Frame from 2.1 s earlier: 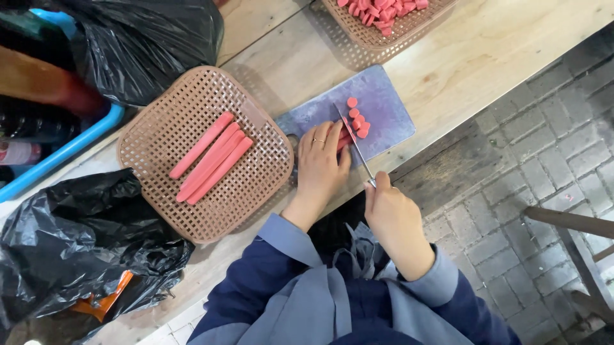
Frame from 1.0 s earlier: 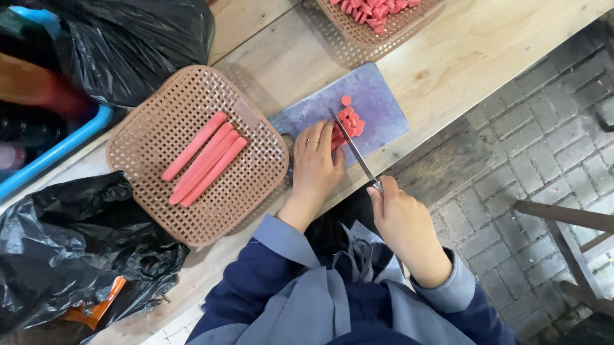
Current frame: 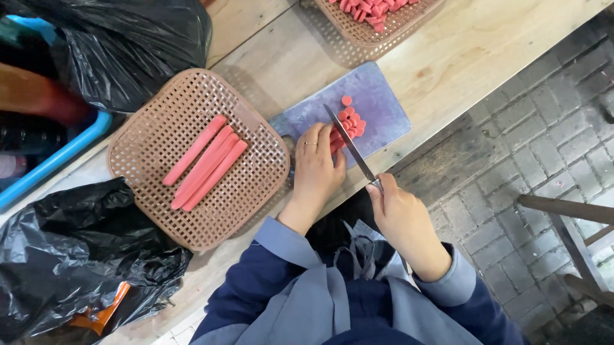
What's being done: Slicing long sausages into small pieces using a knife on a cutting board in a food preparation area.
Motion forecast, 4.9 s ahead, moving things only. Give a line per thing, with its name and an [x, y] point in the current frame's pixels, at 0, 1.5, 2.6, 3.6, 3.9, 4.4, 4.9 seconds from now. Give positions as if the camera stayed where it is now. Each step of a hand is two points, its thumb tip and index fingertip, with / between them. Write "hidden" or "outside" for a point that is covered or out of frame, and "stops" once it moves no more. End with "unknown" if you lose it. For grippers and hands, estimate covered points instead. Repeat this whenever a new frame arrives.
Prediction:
right hand: [371, 188]/[379, 185] [368, 191]/[381, 196] [369, 187]/[379, 192] [363, 177]/[372, 182] [366, 182]/[377, 186] [369, 190]/[379, 195] [368, 192]/[383, 200]

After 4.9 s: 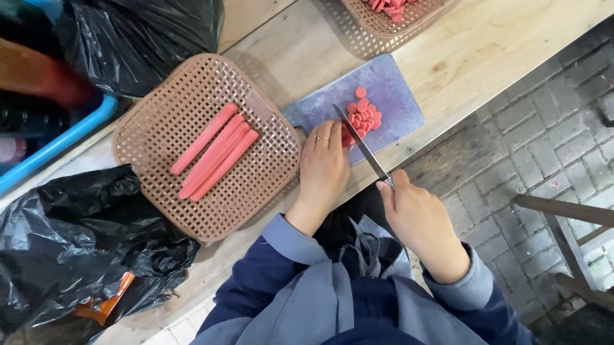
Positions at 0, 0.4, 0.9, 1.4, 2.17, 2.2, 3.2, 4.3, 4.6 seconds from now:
kitchen knife: [366, 151] [355, 144] [361, 148] [356, 149] [360, 152] [359, 152] [357, 138] [359, 142] [357, 149]
left hand: [347, 150]/[339, 124] [346, 149]/[338, 122] [345, 147]/[338, 125] [343, 150]/[338, 126] [345, 150]/[336, 126] [346, 149]/[336, 126] [347, 147]/[337, 124] [349, 155]/[339, 125] [339, 160]/[324, 124]
right hand: [381, 186]/[395, 194] [365, 177]/[377, 182] [375, 182]/[388, 188] [368, 182]/[380, 184] [375, 186]/[387, 192] [374, 186]/[387, 193] [371, 168]/[380, 171] [372, 174]/[382, 177] [373, 183]/[384, 186]

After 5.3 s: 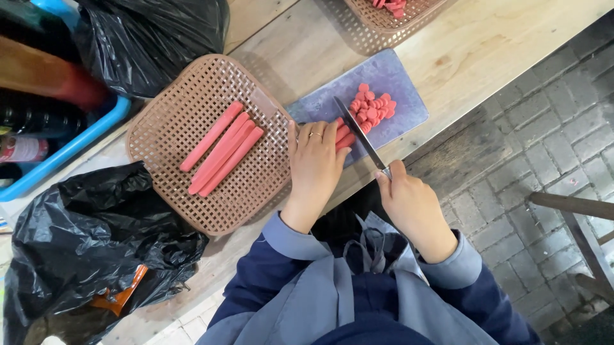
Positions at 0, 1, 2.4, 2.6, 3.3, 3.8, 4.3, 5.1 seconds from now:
right hand: [380, 174]/[391, 179] [386, 179]/[396, 184] [381, 176]/[391, 180] [386, 177]/[396, 182] [383, 185]/[394, 191] [373, 177]/[386, 181] [376, 170]/[387, 173] [377, 182]/[390, 188]

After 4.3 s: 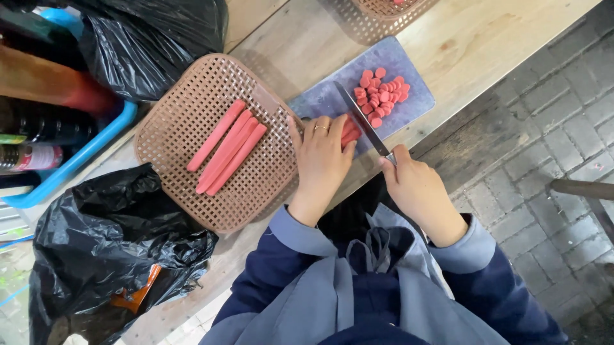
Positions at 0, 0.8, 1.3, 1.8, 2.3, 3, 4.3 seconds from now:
kitchen knife: [368, 129] [368, 140] [359, 124] [360, 132] [352, 126] [357, 134] [356, 136]
right hand: [384, 161]/[396, 164] [385, 173]/[399, 178] [371, 156]/[385, 158] [376, 166]/[390, 170] [364, 163]/[379, 166] [372, 168]/[388, 168] [372, 173]/[386, 176]

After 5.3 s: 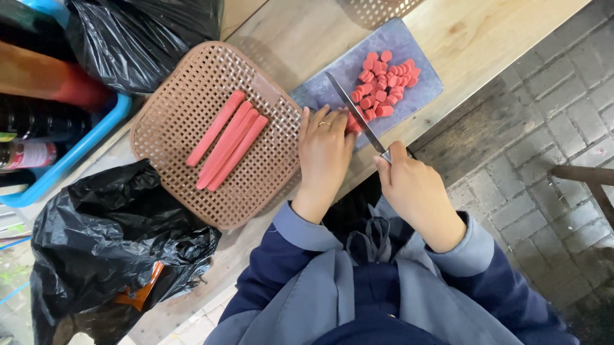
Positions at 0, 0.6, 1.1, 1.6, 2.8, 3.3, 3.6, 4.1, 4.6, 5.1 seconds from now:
kitchen knife: [362, 123] [360, 125] [358, 111] [357, 122] [363, 103] [380, 90] [383, 78] [381, 94] [374, 135] [378, 132]
right hand: [378, 160]/[393, 159] [376, 160]/[391, 162] [374, 147]/[389, 149] [376, 161]/[389, 157] [381, 136]/[395, 135] [372, 152]/[395, 134] [376, 137]/[395, 122] [402, 143]/[398, 153] [393, 171]/[395, 170] [399, 174]/[401, 174]

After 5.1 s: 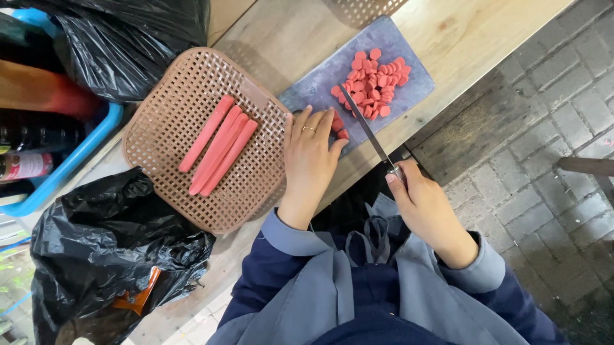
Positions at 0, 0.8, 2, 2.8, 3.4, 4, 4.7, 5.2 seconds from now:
kitchen knife: [369, 133] [361, 138] [362, 146] [351, 123] [362, 133] [376, 131] [379, 164] [382, 169]
bunch of pink sausages: [338, 127] [337, 126] [339, 129] [337, 126] [338, 126] [341, 128] [350, 133] [351, 133]
left hand: [347, 143]/[331, 112] [346, 139]/[329, 115] [344, 138]/[331, 119] [347, 133]/[329, 116] [351, 137]/[331, 116] [346, 134]/[340, 125] [353, 136]/[349, 127] [353, 135]/[349, 128]
right hand: [391, 175]/[394, 174] [387, 171]/[390, 168] [387, 183]/[395, 183] [370, 159]/[380, 157] [386, 172]/[392, 172] [403, 176]/[407, 175] [406, 207]/[405, 203] [410, 213]/[411, 209]

